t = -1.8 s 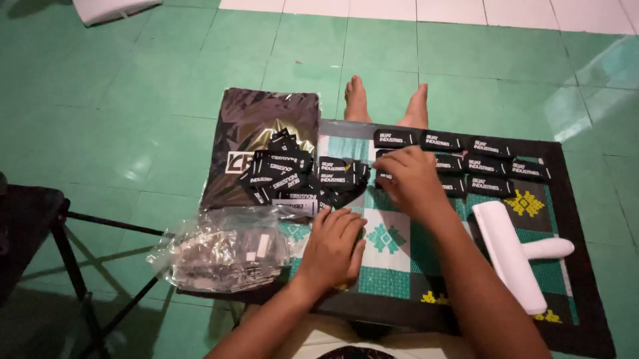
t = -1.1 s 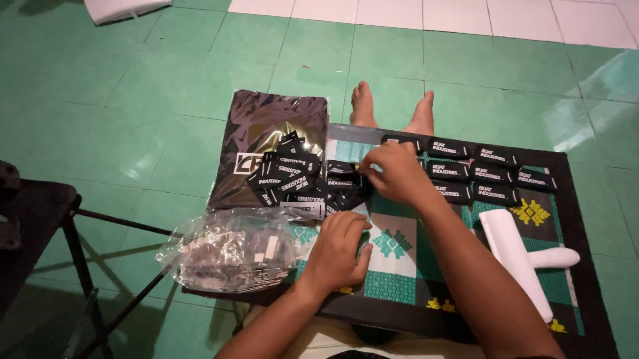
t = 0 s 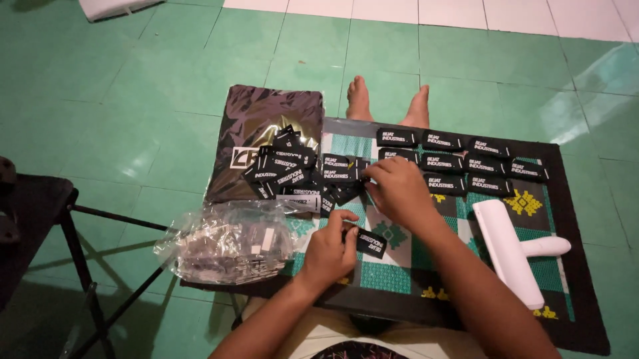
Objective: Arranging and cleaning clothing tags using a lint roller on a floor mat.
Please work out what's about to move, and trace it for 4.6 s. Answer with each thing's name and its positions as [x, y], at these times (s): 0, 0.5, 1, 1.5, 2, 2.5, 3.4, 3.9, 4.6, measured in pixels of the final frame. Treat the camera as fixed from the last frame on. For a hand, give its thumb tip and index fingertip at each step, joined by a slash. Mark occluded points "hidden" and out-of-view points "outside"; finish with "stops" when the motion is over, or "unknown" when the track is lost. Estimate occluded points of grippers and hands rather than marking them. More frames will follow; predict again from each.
black clothing tag with white lettering: [365, 241] [366, 242] [364, 240] [364, 230] [374, 243] [375, 238] [401, 216] [396, 209] [392, 209]
black clothing tag with white lettering: hidden [354, 176] [379, 185] [367, 227] [376, 233] [376, 225] [413, 207] [408, 206] hidden
left hand: [353, 231]/[354, 220] [351, 233]/[355, 222] [355, 234]/[355, 221] [370, 243]/[356, 218] [363, 239]/[361, 221] [379, 240]/[362, 211] [390, 227]/[383, 207] [389, 221]/[382, 209] [389, 216]/[382, 202]
right hand: [368, 184]/[364, 175] [356, 177]/[357, 174] [392, 183]/[388, 171] [379, 223]/[372, 214] [386, 230]/[377, 216] [380, 233]/[380, 227] [407, 207]/[407, 197] [412, 207]/[410, 201] [409, 212]/[408, 208]

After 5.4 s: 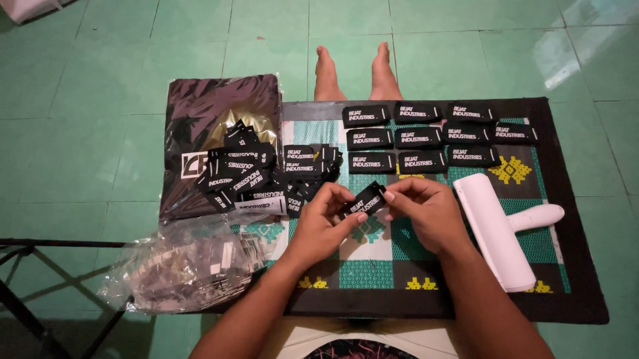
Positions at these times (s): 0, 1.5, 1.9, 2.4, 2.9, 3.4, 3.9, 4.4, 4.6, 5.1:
left hand: [362, 218]/[350, 200] [367, 222]/[363, 194] [369, 222]/[359, 210] [362, 216]/[356, 209] [360, 214]/[356, 204] [362, 216]/[356, 207] [364, 217]/[359, 208] [360, 212]/[356, 204] stops
right hand: [386, 196]/[384, 193] [384, 212]/[381, 204] [384, 213]/[380, 204] [383, 210]/[385, 204] [381, 206]/[383, 202] [385, 199]/[387, 193] stops

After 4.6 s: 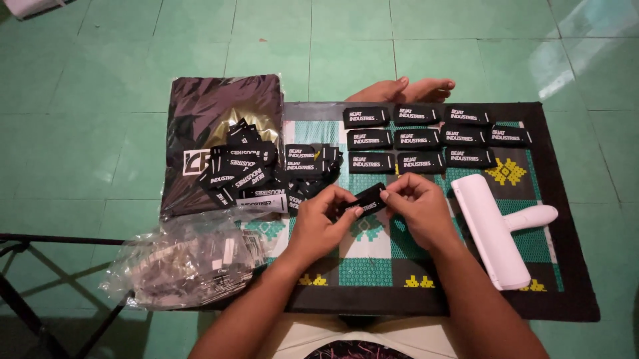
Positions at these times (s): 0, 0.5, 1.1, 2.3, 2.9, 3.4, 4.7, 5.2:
left hand: [359, 210]/[355, 201] [357, 211]/[353, 201] [354, 206]/[353, 192] [352, 204]/[353, 192] [353, 205]/[352, 191] [351, 201]/[354, 191] [344, 195]/[349, 188] [345, 195]/[348, 191]

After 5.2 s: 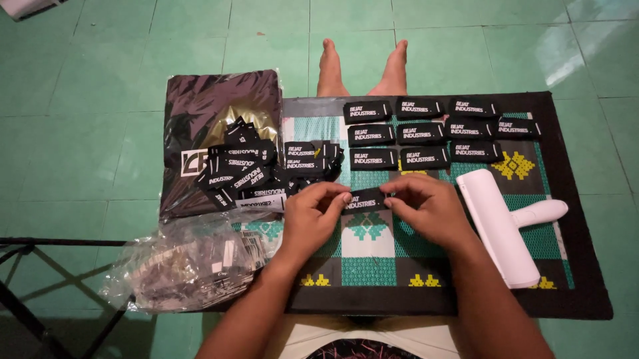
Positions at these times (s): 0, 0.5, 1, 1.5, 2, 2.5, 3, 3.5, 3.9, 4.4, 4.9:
black clothing tag with white lettering: [364, 200] [383, 219] [396, 223] [396, 224] [394, 225] [386, 230] stops
left hand: [348, 193]/[350, 189] [356, 208]/[361, 202] [382, 240]/[379, 238] [375, 247]/[376, 237] [372, 250]/[375, 240] [389, 237]/[392, 214] [370, 223]/[373, 222] [371, 221]/[373, 214] [378, 248]/[380, 236] [376, 253]/[376, 237] [374, 256]/[377, 242]
right hand: [389, 202]/[383, 188] [409, 224]/[403, 210] [422, 228]/[414, 213] [418, 229]/[411, 216] [418, 232]/[411, 218] [407, 238]/[398, 224] [412, 234]/[405, 217] stops

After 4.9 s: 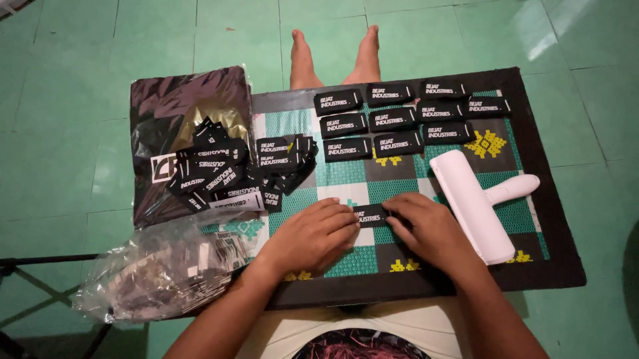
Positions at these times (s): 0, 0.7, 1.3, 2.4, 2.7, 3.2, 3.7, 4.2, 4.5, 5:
white lint roller: [474, 205] [474, 205] [474, 205] [474, 205] [472, 207] [452, 206] [389, 223] stops
right hand: [391, 219]/[383, 207] [391, 219]/[387, 207] [392, 223]/[388, 207] [396, 223]/[394, 207] [518, 205]/[499, 171] [484, 217]/[469, 176] [415, 227]/[398, 206] [386, 235]/[381, 203] [375, 234]/[373, 193] [369, 231]/[368, 193]

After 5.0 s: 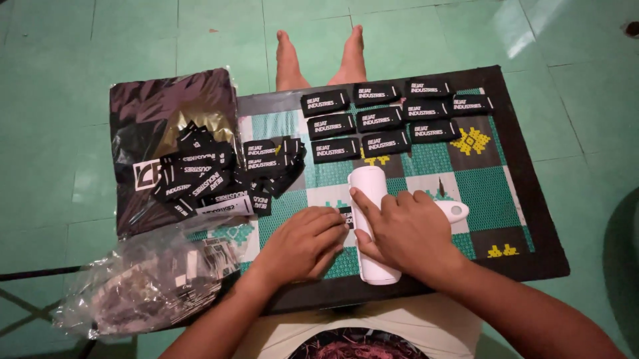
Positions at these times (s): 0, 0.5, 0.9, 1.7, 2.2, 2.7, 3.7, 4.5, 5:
white lint roller: [375, 223] [390, 223] [421, 221] [377, 234] [385, 233] [405, 235] [386, 230] [379, 228] [401, 228]
black clothing tag with white lettering: [346, 217] [355, 216] [362, 215] [346, 219] [351, 218] [356, 217] [351, 217] [348, 218] [355, 216]
right hand: [358, 231]/[355, 193] [376, 230]/[370, 191] [412, 228]/[405, 188] [361, 237]/[360, 187] [366, 233]/[366, 187] [387, 235]/[390, 188] [366, 231]/[368, 187] [361, 230]/[363, 182] [382, 228]/[385, 184]

